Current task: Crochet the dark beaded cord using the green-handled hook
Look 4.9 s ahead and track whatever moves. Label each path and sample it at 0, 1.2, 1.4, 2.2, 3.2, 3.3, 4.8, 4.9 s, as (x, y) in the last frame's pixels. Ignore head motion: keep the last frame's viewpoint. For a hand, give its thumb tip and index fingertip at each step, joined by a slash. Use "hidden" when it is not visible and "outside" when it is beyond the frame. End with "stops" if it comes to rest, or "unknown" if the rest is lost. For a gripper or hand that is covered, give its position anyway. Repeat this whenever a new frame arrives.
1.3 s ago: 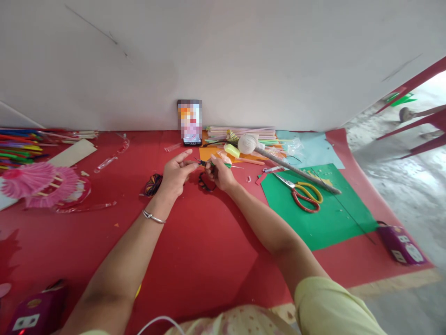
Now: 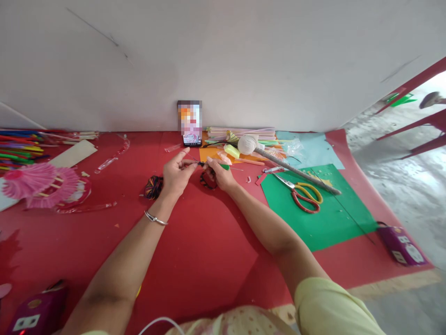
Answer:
green-handled crochet hook: (221, 167) (217, 166) (210, 161) (221, 161) (221, 160) (221, 160) (212, 160) (212, 160)
dark beaded cord: (206, 176) (201, 176) (193, 181) (198, 179) (198, 179) (198, 179) (193, 179) (193, 178)
left hand: (200, 163)/(190, 148) (199, 162)/(188, 146) (199, 162)/(190, 148) (200, 169)/(196, 157) (199, 168)/(196, 156) (199, 168)/(196, 156) (197, 161)/(186, 144) (197, 161)/(187, 145)
right hand: (207, 156)/(205, 169) (208, 152)/(202, 164) (212, 147)/(202, 162) (203, 156)/(206, 170) (203, 156)/(205, 170) (203, 155)/(205, 170) (211, 144)/(202, 161) (211, 144)/(202, 161)

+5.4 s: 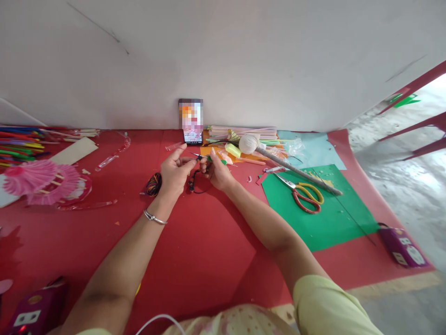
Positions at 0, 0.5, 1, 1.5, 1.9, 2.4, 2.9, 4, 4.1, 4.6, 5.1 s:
right hand: (212, 145)/(203, 162) (211, 145)/(203, 162) (208, 147)/(202, 163) (208, 148)/(202, 163) (205, 150)/(202, 166) (203, 154)/(202, 168) (204, 154)/(202, 167) (195, 150)/(196, 133) (194, 152)/(192, 139) (209, 149)/(206, 162) (211, 148)/(208, 164)

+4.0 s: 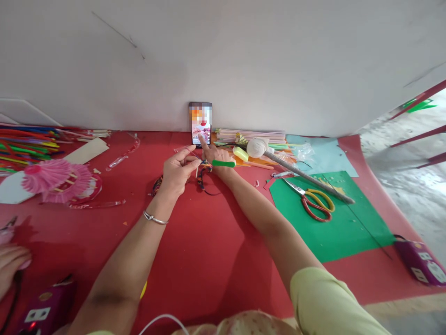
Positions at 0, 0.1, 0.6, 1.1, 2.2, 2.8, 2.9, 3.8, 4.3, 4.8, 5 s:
green-handled crochet hook: (222, 164) (222, 163) (221, 163) (222, 162) (229, 168) (220, 180) (220, 180) (229, 172) (225, 163) stops
dark beaded cord: (201, 176) (201, 176) (203, 182) (204, 181) (208, 178) (203, 164) (203, 164) (209, 175) (206, 180) stops
right hand: (202, 153)/(204, 135) (202, 155)/(200, 141) (218, 152)/(214, 165) (220, 152)/(216, 167) (216, 158)/(211, 172) (207, 171)/(205, 175) (208, 170)/(206, 176) (216, 159)/(210, 173) (220, 153)/(215, 167) stops

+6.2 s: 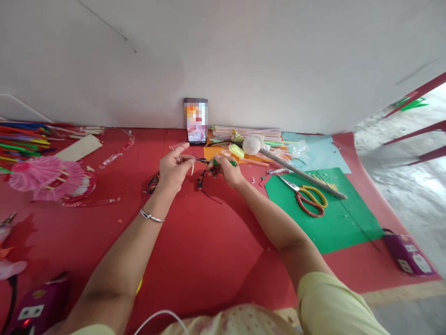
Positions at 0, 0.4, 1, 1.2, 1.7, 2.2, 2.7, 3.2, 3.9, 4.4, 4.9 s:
green-handled crochet hook: (222, 163) (221, 163) (216, 162) (216, 157) (222, 163) (225, 162) (224, 162) (228, 162) (217, 181) (219, 177) (219, 173)
dark beaded cord: (202, 176) (202, 176) (201, 176) (198, 177) (198, 177) (207, 180) (205, 182) (209, 182) (205, 162) stops
left hand: (198, 159)/(191, 144) (199, 160)/(193, 144) (196, 157)/(189, 143) (193, 155)/(186, 142) (200, 158)/(192, 143) (206, 161)/(200, 146) (207, 164)/(201, 147) (207, 165)/(201, 147) (203, 161)/(195, 145) (201, 168)/(200, 156) (205, 164)/(198, 143)
right hand: (213, 153)/(210, 166) (214, 153)/(211, 166) (204, 169)/(198, 157) (206, 146)/(197, 133) (205, 171)/(202, 157) (219, 149)/(216, 167) (219, 149)/(218, 166) (218, 156)/(217, 170) (204, 172)/(204, 172) (207, 177)/(203, 171) (205, 174)/(207, 170)

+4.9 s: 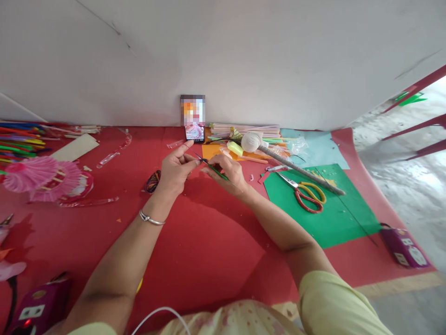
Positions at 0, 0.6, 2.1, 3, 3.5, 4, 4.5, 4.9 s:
green-handled crochet hook: (217, 171) (216, 175) (220, 162) (219, 162) (218, 162) (216, 164) (219, 164) (222, 167)
dark beaded cord: (203, 161) (204, 160) (209, 173) (210, 173) (208, 172) (197, 177) stops
left hand: (203, 162)/(196, 141) (201, 161)/(197, 142) (203, 162)/(201, 149) (204, 160)/(200, 147) (201, 161)/(198, 146) (198, 160)/(197, 146) (199, 163)/(198, 150) (196, 165)/(198, 153)
right hand: (203, 172)/(205, 168) (204, 170)/(206, 171) (216, 152)/(208, 166) (215, 151)/(209, 167) (214, 148)/(208, 164) (214, 151)/(205, 167) (218, 155)/(206, 164) (220, 164)/(207, 173)

